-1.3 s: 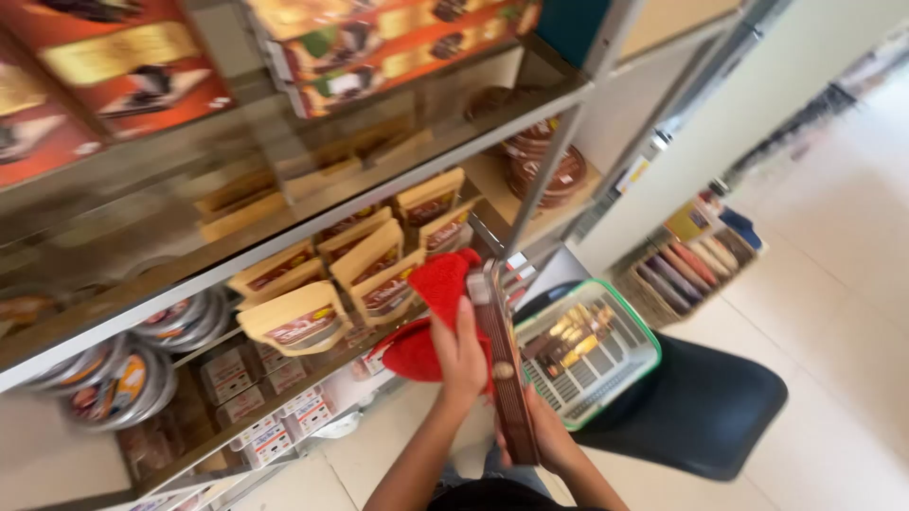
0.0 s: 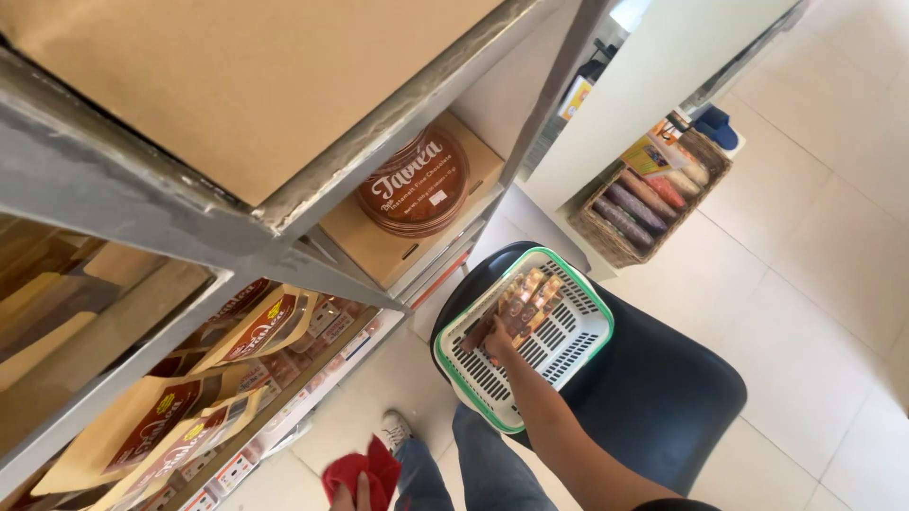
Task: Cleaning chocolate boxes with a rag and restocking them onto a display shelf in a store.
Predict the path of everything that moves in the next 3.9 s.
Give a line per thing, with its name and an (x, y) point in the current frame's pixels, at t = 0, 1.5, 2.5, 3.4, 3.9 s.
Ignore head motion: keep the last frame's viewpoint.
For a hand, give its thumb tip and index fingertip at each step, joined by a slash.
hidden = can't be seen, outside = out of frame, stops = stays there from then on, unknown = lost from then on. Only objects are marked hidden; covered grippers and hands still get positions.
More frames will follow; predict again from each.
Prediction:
red rag: (361, 474) (273, 502) outside outside outside
left hand: (364, 459)/(361, 448) (259, 489)/(278, 479) outside outside outside
right hand: (487, 331)/(495, 311) outside unknown

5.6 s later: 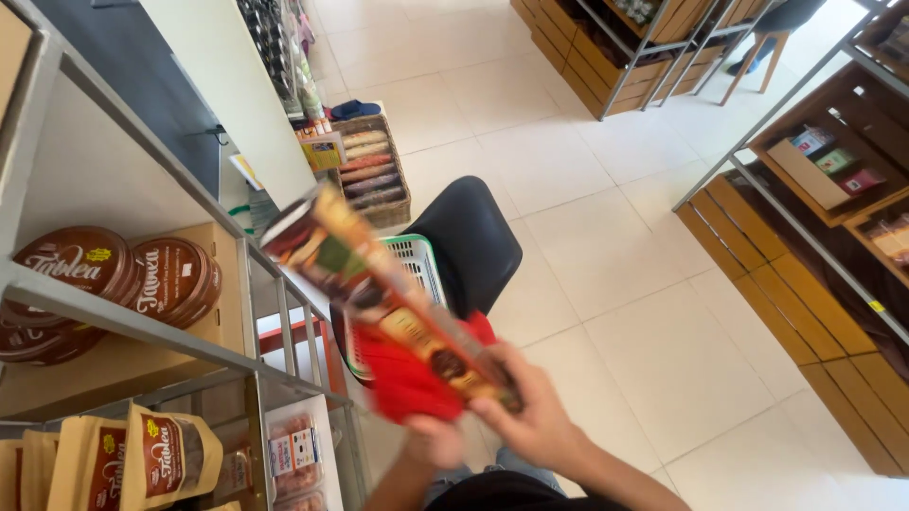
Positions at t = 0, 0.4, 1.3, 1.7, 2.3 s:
red rag: (409, 372) (429, 373) (430, 385) (471, 379) (420, 359)
long brown and gold chocolate box: (393, 305) (443, 288) hidden hidden hidden
left hand: (413, 425)/(416, 351) (449, 371)/(461, 343) (409, 329)/(388, 328) (403, 321)/(379, 319) (384, 314)/(379, 321)
right hand: (478, 395)/(483, 350) (465, 367)/(465, 348) (473, 400)/(476, 392) unknown

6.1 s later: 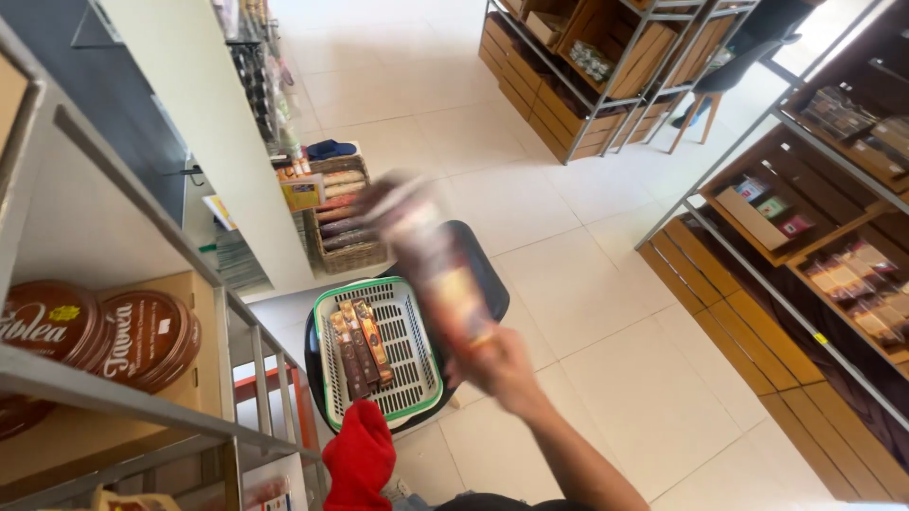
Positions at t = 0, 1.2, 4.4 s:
long brown and gold chocolate box: (438, 277) (648, 307) (526, 303)
right hand: (485, 354)/(459, 338) (637, 340)/(620, 320) (517, 366)/(519, 361)

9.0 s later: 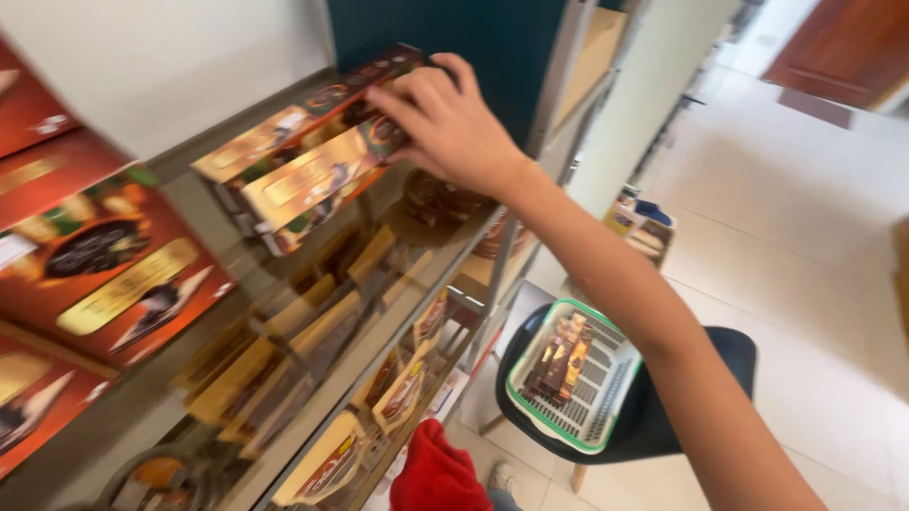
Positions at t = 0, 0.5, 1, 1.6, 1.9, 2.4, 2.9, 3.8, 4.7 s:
red rag: hidden hidden (566, 429) (594, 409) (560, 380) (561, 393) (544, 387) (640, 507) outside
long brown and gold chocolate box: (348, 159) (591, 278) (623, 381) (597, 459) (575, 455) (574, 469) (571, 469) (643, 441) (588, 373)
right hand: (400, 160)/(374, 91) (595, 307)/(617, 266) (652, 442)/(636, 413) (616, 477)/(598, 457) outside/(599, 502) outside/(602, 508) outside/(588, 491) (654, 473)/(617, 464) (580, 390)/(600, 377)

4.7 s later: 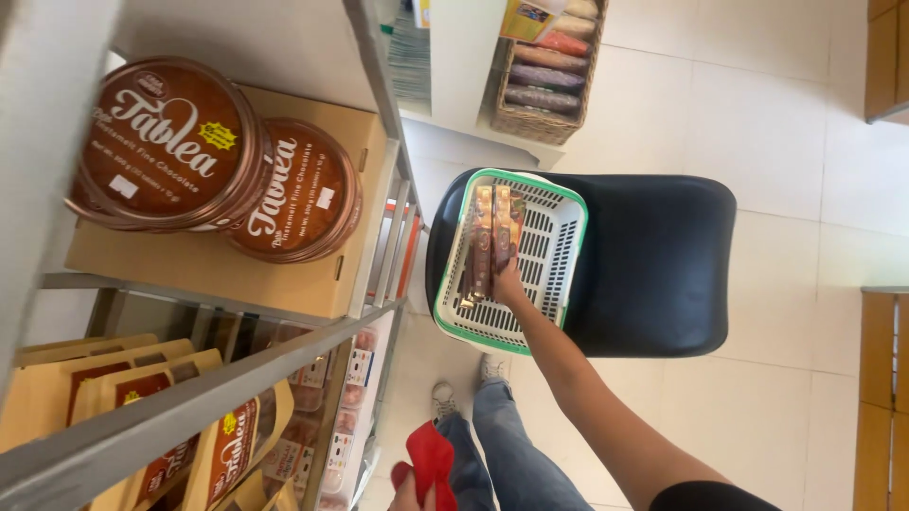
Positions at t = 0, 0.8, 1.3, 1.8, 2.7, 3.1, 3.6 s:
red rag: (429, 466) (382, 480) outside outside outside outside outside
long brown and gold chocolate box: (500, 238) hidden hidden hidden (474, 219) stops
left hand: (428, 481)/(416, 459) (402, 496)/(372, 473) outside outside outside outside outside/(419, 494)
right hand: (492, 275)/(513, 251) outside unknown

